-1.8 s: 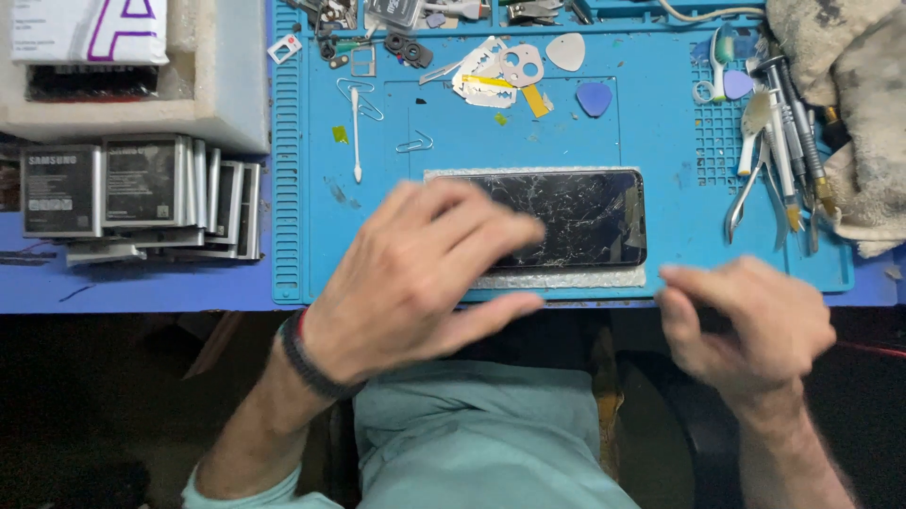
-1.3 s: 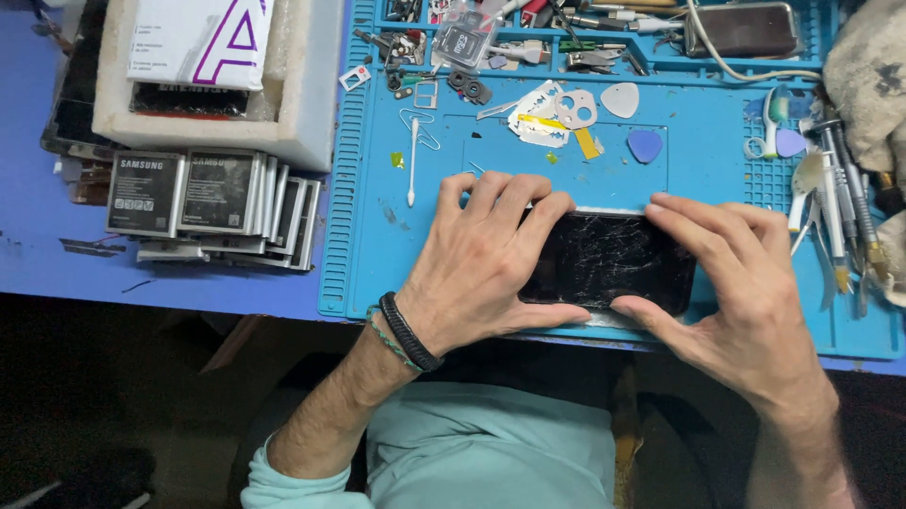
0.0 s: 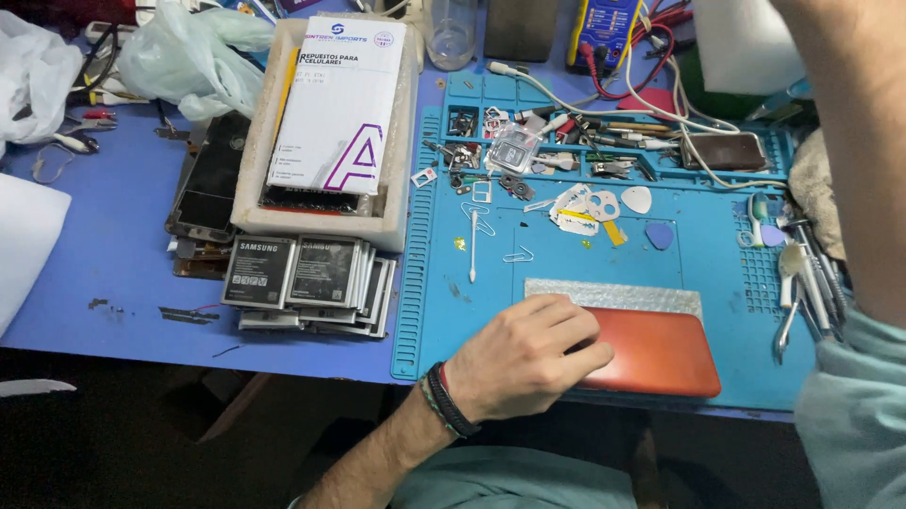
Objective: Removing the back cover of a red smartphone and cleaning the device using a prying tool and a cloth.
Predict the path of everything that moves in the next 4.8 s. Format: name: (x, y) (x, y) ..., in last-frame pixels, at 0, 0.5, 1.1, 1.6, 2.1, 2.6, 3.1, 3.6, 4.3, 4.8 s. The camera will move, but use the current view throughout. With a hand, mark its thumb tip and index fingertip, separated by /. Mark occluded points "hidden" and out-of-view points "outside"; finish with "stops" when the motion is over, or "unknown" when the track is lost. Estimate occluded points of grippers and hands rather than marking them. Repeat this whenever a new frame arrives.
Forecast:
red smartphone with cracked screen: (623, 351) (628, 351) (634, 341) (633, 344) (620, 346) (596, 370) (622, 352) (655, 326) (615, 298) (630, 345)
wire SIM ejector pin: (518, 256) (518, 256) (518, 256) (518, 256) (518, 256) (621, 261) (748, 267) hidden hidden hidden
left hand: (586, 337)/(586, 357) (584, 332)/(590, 350) (615, 362)/(590, 350) (629, 390)/(612, 326) (617, 386)/(591, 350) (519, 323)/(517, 337) (576, 394)/(581, 316) (595, 320)/(586, 303) (587, 307)/(577, 246) (587, 388)/(612, 292)

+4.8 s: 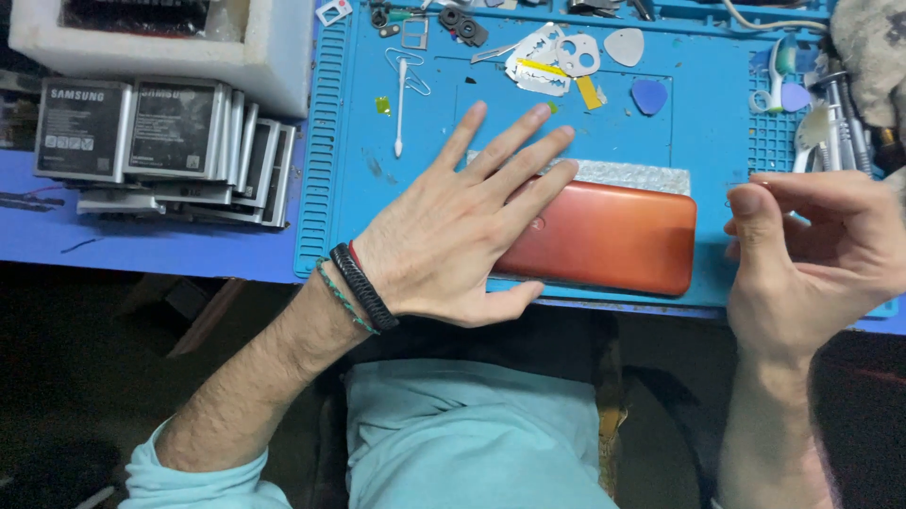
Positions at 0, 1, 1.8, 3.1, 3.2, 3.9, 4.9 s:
red smartphone with cracked screen: (587, 236) (620, 232) (617, 201) (609, 200) (613, 200) (624, 204) (625, 194)
left hand: (534, 292)/(572, 170) (558, 230)/(552, 215) (573, 223)/(538, 203) (559, 217)/(530, 206) (560, 218)/(534, 203) (577, 235)/(557, 204) (550, 171)/(551, 168)
right hand: (747, 175)/(774, 183) (789, 197)/(803, 204) (611, 202)/(645, 210) (560, 196)/(565, 216) (559, 196)/(566, 218) (731, 47)/(756, 17) (661, 198)/(700, 157)

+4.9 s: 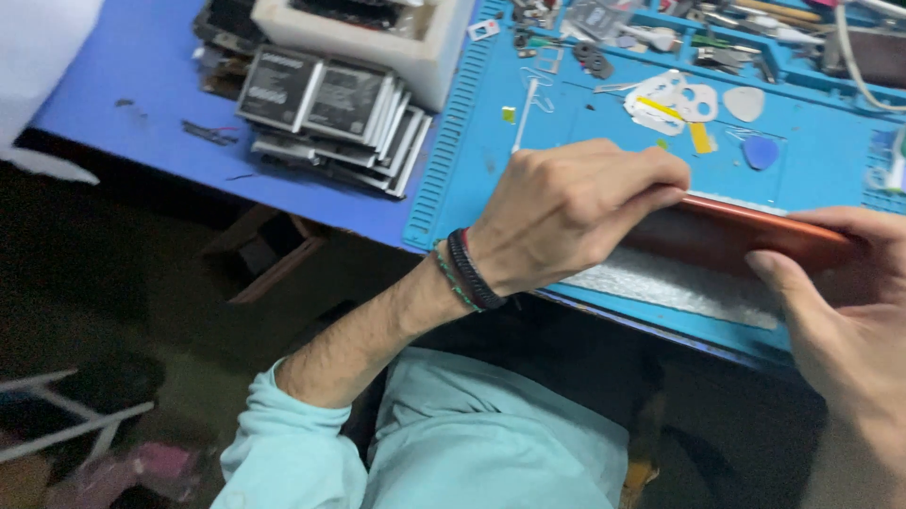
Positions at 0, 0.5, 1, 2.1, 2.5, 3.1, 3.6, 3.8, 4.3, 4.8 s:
red smartphone with cracked screen: (729, 233) (718, 236) (709, 229) (710, 228) (707, 236) (687, 252) stops
black SIM card tray: hidden hidden (700, 158) (698, 132) (643, 134) (684, 176) (703, 153) (700, 161) stops
left hand: (677, 191)/(676, 189) (676, 134)/(689, 152) (720, 129)/(706, 120) (745, 101)/(719, 113) (672, 103)/(666, 109) (703, 146)/(699, 109) (691, 122)/(689, 106) (694, 136)/(690, 112) (684, 126)/(691, 103) (686, 124)/(684, 142)
right hand: (759, 248)/(810, 217) (757, 244)/(798, 208) (760, 244)/(805, 208) (753, 242)/(795, 201) (768, 246)/(793, 205) (678, 209)/(687, 185) (723, 160)/(726, 184) (715, 168)/(721, 192) (712, 172)/(717, 198) (711, 161)/(713, 187)

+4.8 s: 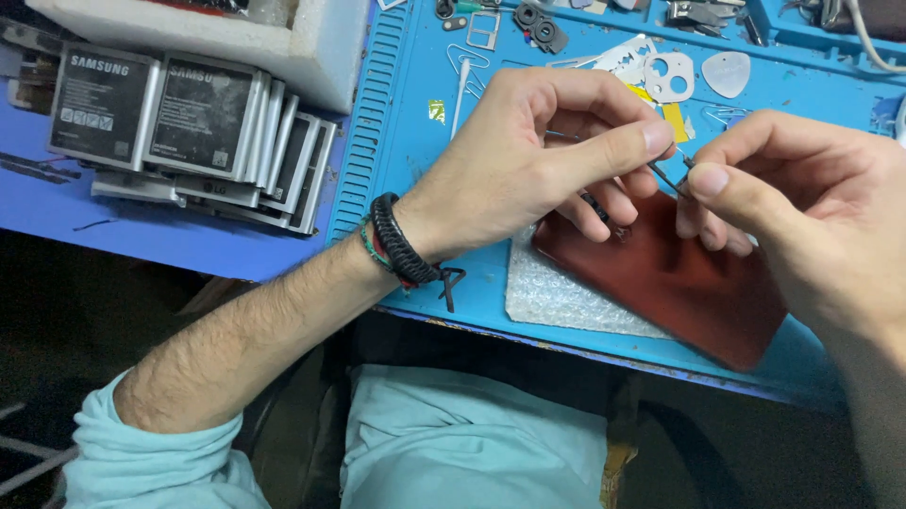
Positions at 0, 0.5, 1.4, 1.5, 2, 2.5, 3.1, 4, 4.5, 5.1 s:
red smartphone with cracked screen: (660, 273) (660, 273) (660, 273) (660, 273) (668, 268) (701, 295) (677, 361) (671, 334) (672, 330) (659, 339)
black SIM card tray: (671, 173) (647, 153) (511, 108) stops
left hand: (663, 140)/(659, 154) (658, 140)/(651, 144) (521, 146)/(502, 152) (521, 141)/(503, 145) (613, 292)/(640, 168) (608, 288)/(657, 229) (612, 344)/(599, 327) (586, 321)/(561, 312) (591, 323)/(557, 297) (570, 304)/(538, 302)
right hand: (691, 165)/(694, 195) (673, 161)/(666, 182) (722, 131)/(710, 147) (732, 122)/(716, 144) (764, 235)/(777, 204) (716, 344)/(765, 307) (707, 398)/(735, 356) (734, 397)/(789, 355) (739, 386)/(792, 351) (743, 406)/(792, 365)

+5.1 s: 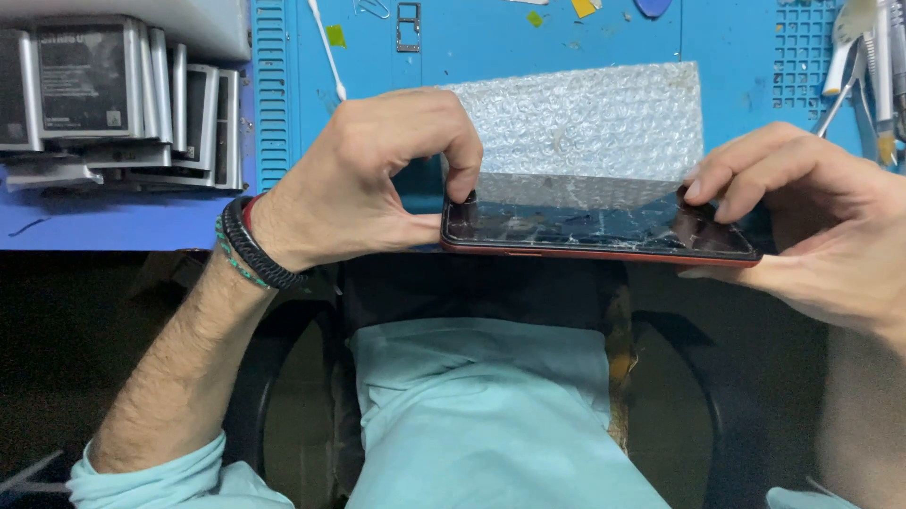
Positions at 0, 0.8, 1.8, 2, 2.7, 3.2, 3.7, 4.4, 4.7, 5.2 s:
red smartphone with cracked screen: (597, 221) (622, 212) (395, 20) (449, 10) (570, 145) (582, 161) (587, 132) (573, 101) (568, 102) (605, 122)
bubble wrap sheet: (573, 134) (573, 134) (583, 151) (586, 151) (624, 196) (597, 144) (571, 174) (584, 191) stops
left hand: (490, 195)/(453, 195) (490, 129)/(450, 45) outside outside (576, 231)/(620, 42) (544, 212)/(557, 118) (566, 165)/(557, 77) (542, 183)/outside (556, 188)/outside (568, 172)/(582, 78)
right hand: (690, 267)/(726, 213) (795, 337)/(821, 329) (665, 169)/(687, 154) (666, 168)/(684, 162) (710, 141)/(718, 156) (711, 145)/(717, 155) (703, 154)/(719, 146) (692, 136)/(698, 139) (693, 132)/(698, 140) (755, 178)/(725, 154)

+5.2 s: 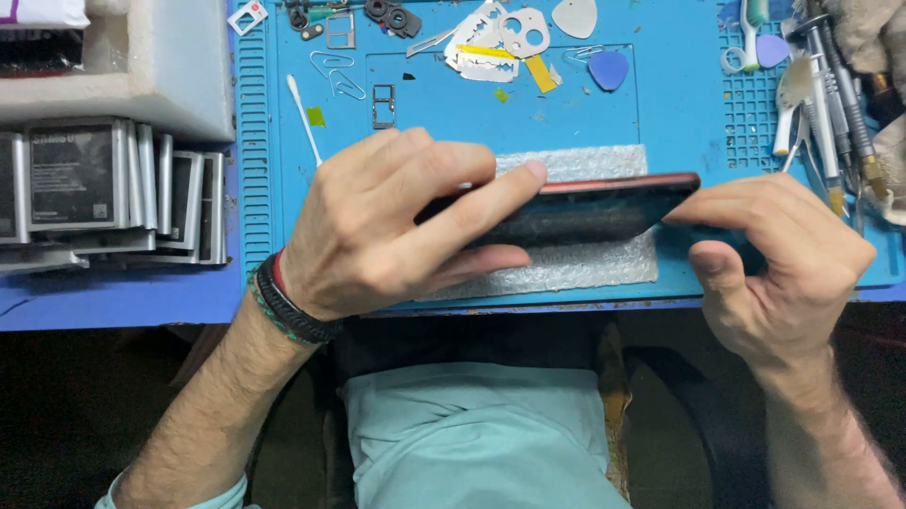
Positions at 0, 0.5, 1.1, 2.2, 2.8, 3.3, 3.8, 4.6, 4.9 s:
red smartphone with cracked screen: (555, 212) (557, 257) (547, 263) (548, 226) (521, 195) (530, 210) (442, 125) (504, 219) (507, 216)
small white-handled brush: (790, 102) (790, 102) (734, 114) (707, 127) stops
metal prying tool: hidden hidden hidden (852, 114) outside (874, 168) (755, 271) (702, 132) (840, 271)
left hand: (523, 259)/(531, 173) (523, 290)/(494, 241) (521, 290)/(479, 257) (499, 225)/(514, 196) (535, 258)/(524, 113) (554, 258)/(550, 108) (580, 201)/(497, 114) (525, 279)/(507, 172) (533, 276)/(507, 160)
right hand: (701, 251)/(678, 219) (744, 217)/(707, 232) (779, 131)/(782, 94) (872, 135)/(879, 102) outside (816, 197)/(769, 184) (622, 316)/(627, 202) (661, 167)/(641, 135) outside/(861, 209)

